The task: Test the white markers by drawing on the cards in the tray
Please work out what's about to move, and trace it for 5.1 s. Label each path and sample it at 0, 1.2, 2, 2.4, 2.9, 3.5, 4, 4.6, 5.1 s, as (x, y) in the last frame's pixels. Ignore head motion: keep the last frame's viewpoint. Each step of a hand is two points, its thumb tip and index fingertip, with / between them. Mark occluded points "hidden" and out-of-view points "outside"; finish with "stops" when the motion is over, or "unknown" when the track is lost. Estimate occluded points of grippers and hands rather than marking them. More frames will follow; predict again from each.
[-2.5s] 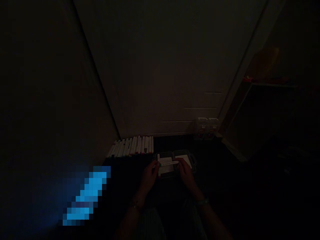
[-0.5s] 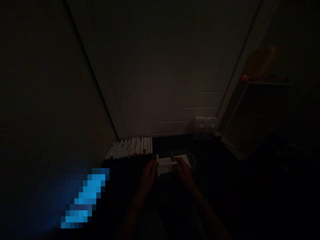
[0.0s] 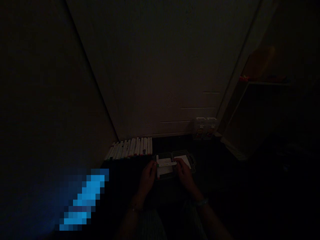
white marker with green band: (166, 164) (164, 166) (162, 167) stops
left hand: (157, 167)/(159, 166) (151, 165)/(149, 163) (159, 169)/(158, 161) (158, 169)/(158, 162) (157, 170)/(159, 163) (158, 170)/(159, 163) (157, 170)/(159, 163) (159, 168)/(161, 160) (159, 170)/(159, 159)
right hand: (179, 165)/(174, 162) (175, 170)/(172, 166) (167, 179)/(164, 172) (166, 178)/(164, 172) (164, 181)/(162, 176) (165, 181)/(160, 172) (165, 181)/(159, 175) (165, 181)/(163, 181) (165, 181)/(164, 181)

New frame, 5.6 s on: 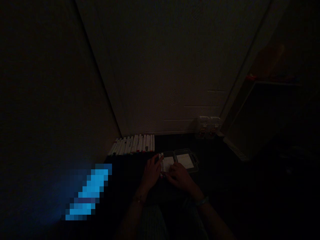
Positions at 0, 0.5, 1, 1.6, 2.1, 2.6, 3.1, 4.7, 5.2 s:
right hand: (166, 176)/(165, 177) (167, 176)/(165, 177) (167, 177)/(165, 177) (167, 179)/(163, 177) (167, 179)/(162, 172) (167, 179)/(161, 172) (177, 166)/(172, 164) (178, 163)/(174, 165) (178, 163)/(174, 164)

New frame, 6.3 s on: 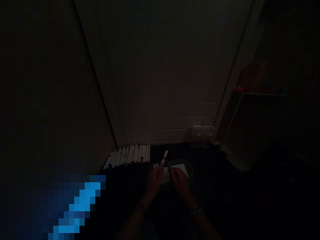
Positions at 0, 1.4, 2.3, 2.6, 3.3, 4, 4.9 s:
white marker with reddish band: (163, 161) (168, 174) (162, 178) (163, 176) (166, 172) (163, 175) (163, 174)
left hand: (163, 168)/(167, 171) (163, 178)/(164, 175) (161, 177)/(162, 169) (157, 173)/(160, 173) stops
right hand: (174, 173)/(169, 171) (171, 176)/(170, 174) (167, 181)/(163, 176) (170, 176)/(167, 176) (177, 171)/(174, 168) (174, 173)/(173, 175) (176, 172)/(173, 174)

